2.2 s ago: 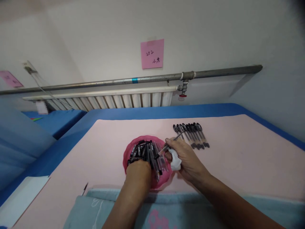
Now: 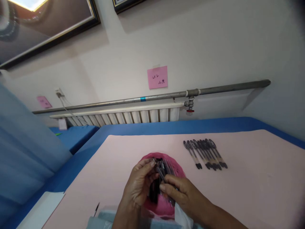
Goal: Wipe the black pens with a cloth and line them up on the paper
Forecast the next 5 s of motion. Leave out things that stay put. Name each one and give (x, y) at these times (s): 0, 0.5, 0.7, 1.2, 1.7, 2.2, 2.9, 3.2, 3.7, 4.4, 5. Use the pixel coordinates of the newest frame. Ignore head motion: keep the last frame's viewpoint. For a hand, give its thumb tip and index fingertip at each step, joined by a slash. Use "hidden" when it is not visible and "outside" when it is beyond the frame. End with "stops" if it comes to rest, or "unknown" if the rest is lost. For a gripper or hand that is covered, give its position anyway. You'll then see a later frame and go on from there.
black pen with clear barrel: (162, 176) (164, 174) (164, 173) (162, 173) (159, 173) (156, 171) (154, 175) (155, 169) (154, 172) (154, 173) (165, 158)
small white cloth: (183, 216) (182, 215) (182, 211) (179, 210) (180, 211) (177, 207) (175, 213) (176, 207) (178, 210) (180, 211) (185, 192)
left hand: (156, 161)/(154, 161) (161, 162)/(159, 163) (160, 161)/(159, 162) (156, 159)/(155, 161) (154, 158)/(153, 161) (146, 155)/(145, 158) (147, 155)/(145, 158) (146, 154)/(145, 155) (142, 153)/(142, 159) (144, 156)/(143, 160) (150, 160)/(154, 161)
right hand: (160, 183)/(170, 194) (162, 180)/(172, 192) (163, 180)/(170, 183) (164, 184)/(167, 186) (163, 178)/(160, 184) (163, 178)/(160, 178) (162, 191)/(164, 188) (165, 185)/(164, 187) (165, 186)/(163, 187) (165, 189)/(163, 189) (171, 169)/(171, 169)

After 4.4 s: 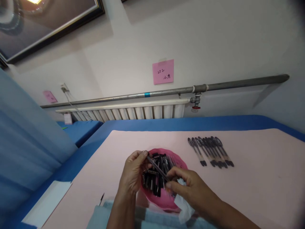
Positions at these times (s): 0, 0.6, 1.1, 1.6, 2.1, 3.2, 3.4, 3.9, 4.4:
black pen with clear barrel: (159, 169) (169, 154) (171, 153) (186, 173) (193, 181) (190, 183) (191, 182) (193, 182) (194, 177)
small white cloth: (184, 206) (190, 187) (190, 187) (217, 225) outside outside outside outside outside
black pen grip sleeve: hidden hidden hidden (165, 152) (174, 154) (176, 161) (178, 162) (184, 166) (185, 160)
left hand: (149, 151)/(147, 155) (154, 155)/(157, 156) (156, 157)/(158, 155) (167, 150)/(157, 157) (174, 152)/(166, 162) (178, 159)/(169, 165) (181, 160)/(171, 166) (188, 165)/(178, 172) (182, 164)/(178, 167)
right hand: (169, 184)/(167, 184) (176, 165)/(176, 165) (177, 165)/(177, 165) (196, 189)/(192, 189) (207, 201)/(204, 203) (202, 202)/(199, 205) (203, 200)/(199, 204) (204, 201)/(201, 202) (204, 194)/(202, 196)

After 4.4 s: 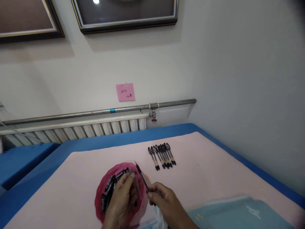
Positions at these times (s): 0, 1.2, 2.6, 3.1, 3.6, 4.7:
black pen with clear barrel: (144, 181) (141, 190) (140, 193) (141, 191) (139, 190) (140, 185)
small white cloth: (160, 219) (158, 224) (156, 228) (161, 224) (159, 223) hidden
black pen grip sleeve: (139, 169) (134, 179) (131, 184) (133, 182) (131, 181) (132, 177)
left hand: (137, 173)/(134, 177) (125, 171)/(125, 172) (128, 175)/(125, 179) (129, 174)/(127, 179) (130, 172)/(129, 177) (129, 171)/(128, 175)
right hand: (150, 195)/(149, 197) (148, 203)/(147, 207) (148, 206)/(147, 208) (149, 200)/(147, 206) (149, 200)/(146, 204) unknown

